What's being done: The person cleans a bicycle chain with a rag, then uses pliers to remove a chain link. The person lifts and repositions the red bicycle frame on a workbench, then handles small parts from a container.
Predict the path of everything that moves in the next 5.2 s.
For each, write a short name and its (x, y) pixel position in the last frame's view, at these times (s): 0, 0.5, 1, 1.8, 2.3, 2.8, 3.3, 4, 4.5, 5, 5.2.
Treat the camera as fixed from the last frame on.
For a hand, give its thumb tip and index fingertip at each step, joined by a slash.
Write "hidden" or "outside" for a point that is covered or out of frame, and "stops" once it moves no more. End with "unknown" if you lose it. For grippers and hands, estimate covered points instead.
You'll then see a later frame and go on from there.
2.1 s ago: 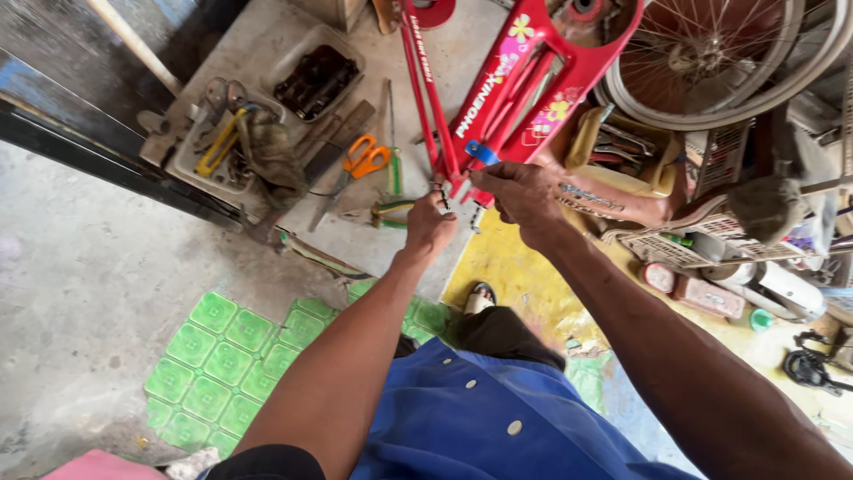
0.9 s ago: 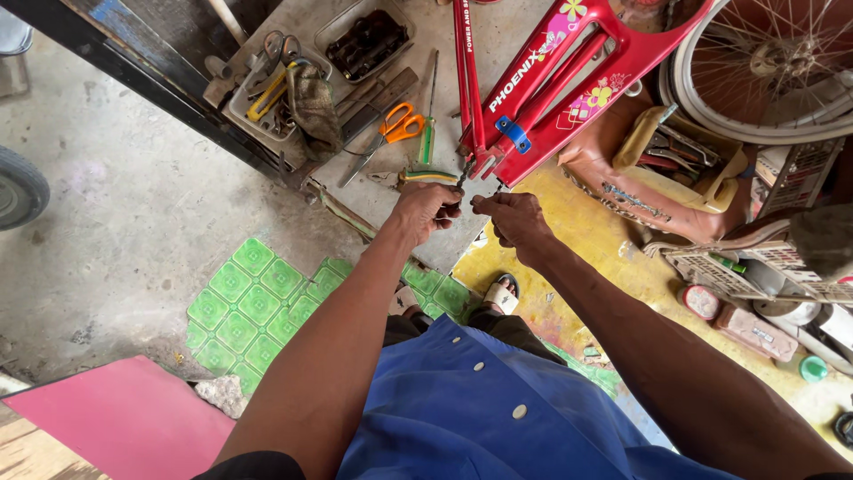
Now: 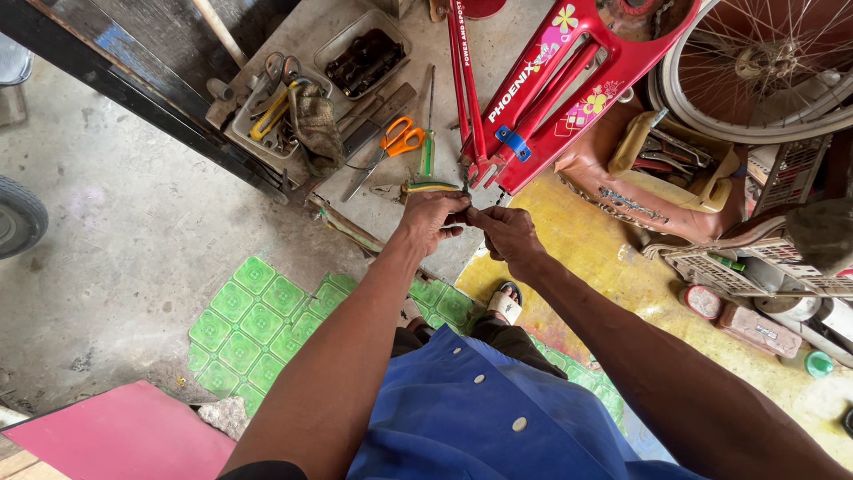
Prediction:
right hand: (468, 209)/(471, 224) (473, 207)/(472, 222) (473, 202)/(474, 216) (473, 210)/(473, 215) (475, 207)/(476, 212) (471, 209)/(473, 215) (479, 205)/(478, 214) (480, 218)/(473, 217) (489, 223)/(494, 219) (465, 209)/(465, 216) (462, 210)/(464, 217)

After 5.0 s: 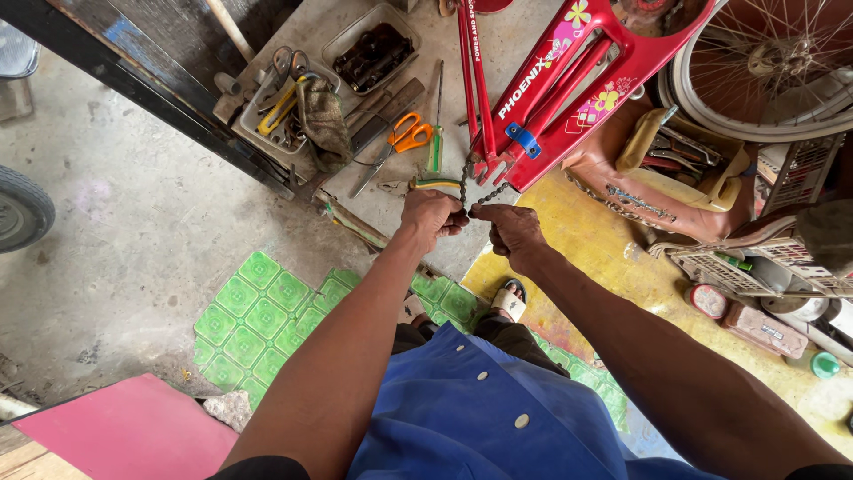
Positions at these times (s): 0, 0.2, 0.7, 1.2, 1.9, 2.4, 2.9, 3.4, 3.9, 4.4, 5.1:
left hand: (461, 203)/(461, 204) (462, 203)/(463, 205) (463, 203)/(464, 205) (468, 202)/(470, 202) (468, 208)/(466, 204) (468, 211)/(459, 204) (468, 210)/(463, 204) (471, 212)/(467, 208) stops
right hand: (474, 207)/(474, 214) (471, 208)/(473, 215) (470, 203)/(469, 208) (472, 202)/(472, 209) (497, 216)/(487, 206) (499, 213)/(496, 207) (493, 206)/(491, 198) (483, 204)/(482, 200) (488, 206)/(484, 199) (486, 213)/(486, 207) (483, 209)/(483, 207)

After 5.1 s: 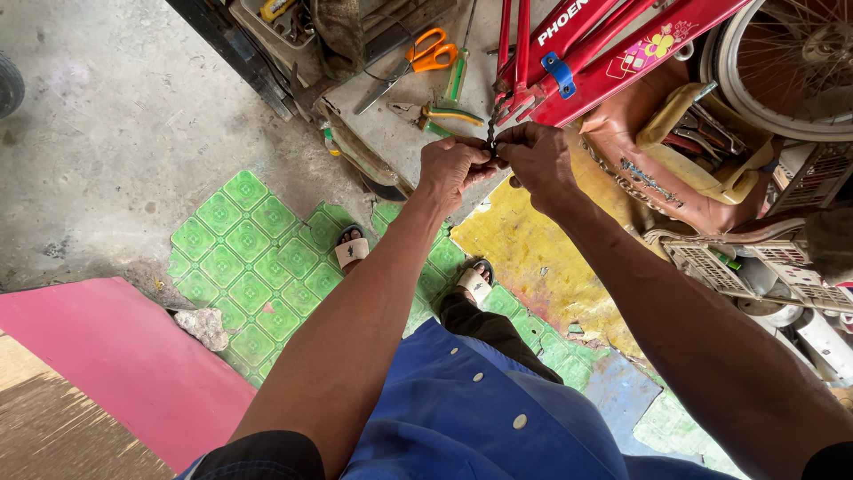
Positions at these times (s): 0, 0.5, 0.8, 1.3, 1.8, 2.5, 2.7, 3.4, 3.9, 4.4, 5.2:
left hand: (486, 154)/(483, 147) (482, 150)/(483, 147) (483, 147)/(483, 146) (485, 146)/(484, 147) (485, 143)/(485, 145) (484, 142)/(482, 143) (484, 145)/(482, 148) (480, 140)/(477, 141) (472, 129)/(470, 131) stops
right hand: (499, 146)/(499, 145) (496, 146)/(493, 140) (496, 145)/(493, 138) (514, 154)/(509, 151) (504, 160)/(500, 155) (506, 162)/(504, 167) (494, 157)/(494, 164) (493, 157)/(490, 160) (497, 157)/(489, 157) (484, 155)/(498, 145) (480, 147)/(491, 143)

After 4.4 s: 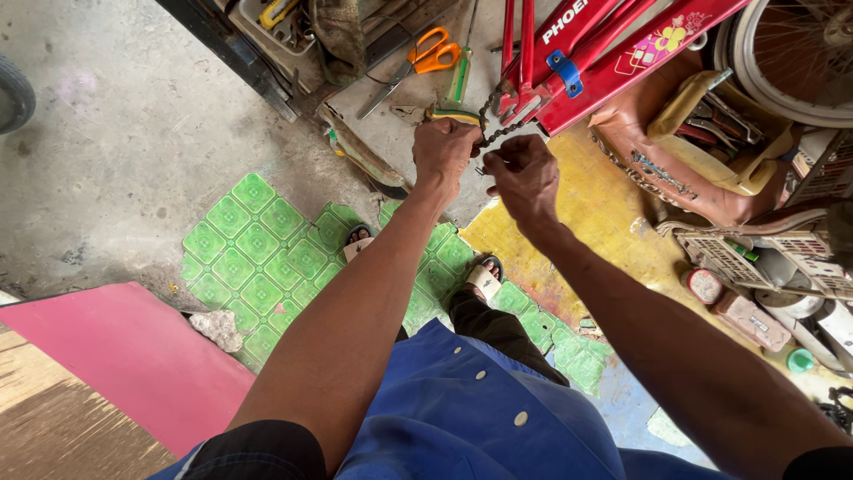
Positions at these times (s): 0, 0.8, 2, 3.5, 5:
right hand: (491, 159)/(504, 148) (486, 151)/(497, 146) (494, 147)/(498, 148) (514, 167)/(513, 163) (485, 166)/(486, 158)

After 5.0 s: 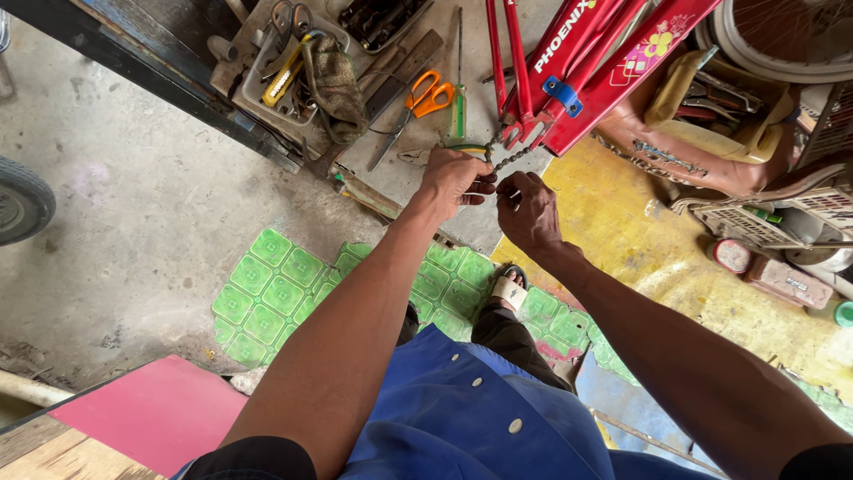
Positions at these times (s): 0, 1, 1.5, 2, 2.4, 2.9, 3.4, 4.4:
bicycle chain: (501, 163) (486, 133) (502, 150) (492, 139) (494, 146) stops
left hand: (490, 166)/(489, 168) (479, 148)/(480, 145) (483, 141)/(482, 145) (470, 128)/(473, 129) (467, 133)/(469, 133) (467, 133)/(470, 132) (479, 138)/(476, 134) (480, 146)/(468, 147)
right hand: (503, 194)/(501, 186) (519, 156)/(517, 144) (511, 134)/(508, 118) (491, 125)/(484, 111) (485, 128)/(479, 116) (482, 125)/(469, 121) (482, 129)/(477, 122) (482, 134)/(473, 134)

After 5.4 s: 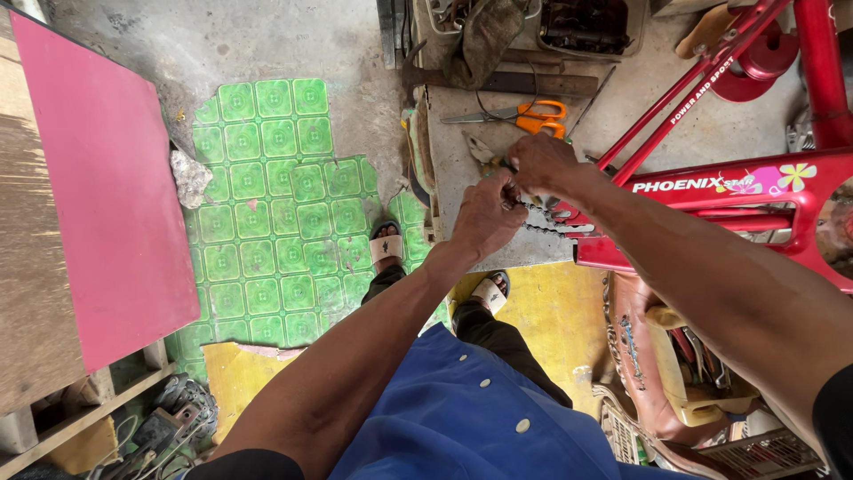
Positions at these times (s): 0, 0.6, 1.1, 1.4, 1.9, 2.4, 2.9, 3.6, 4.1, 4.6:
bicycle chain: (536, 219) (536, 215) (545, 204) (541, 205) (542, 207) (540, 210) stops
green and yellow handled pliers: (490, 156) (553, 96) (609, 199) (587, 224) (584, 230) (581, 233) (579, 237) (575, 240) (571, 241) (575, 232)
left hand: (522, 210)/(513, 199) (526, 205)/(515, 196) (539, 190)/(531, 179) (537, 190)/(540, 179) (537, 190)/(542, 179) (533, 193)/(541, 184) (529, 196)/(539, 188) (532, 203)/(540, 192) (532, 202)/(538, 192) (531, 209)/(537, 185)
right hand: (526, 177)/(522, 177) (556, 112)/(562, 102) (617, 202)/(595, 207) (584, 230)/(560, 234) (586, 236)/(564, 253) (584, 239)/(564, 255) (580, 243)/(564, 261) (570, 241)/(563, 265) (564, 232)/(559, 271) (560, 241)/(564, 261)

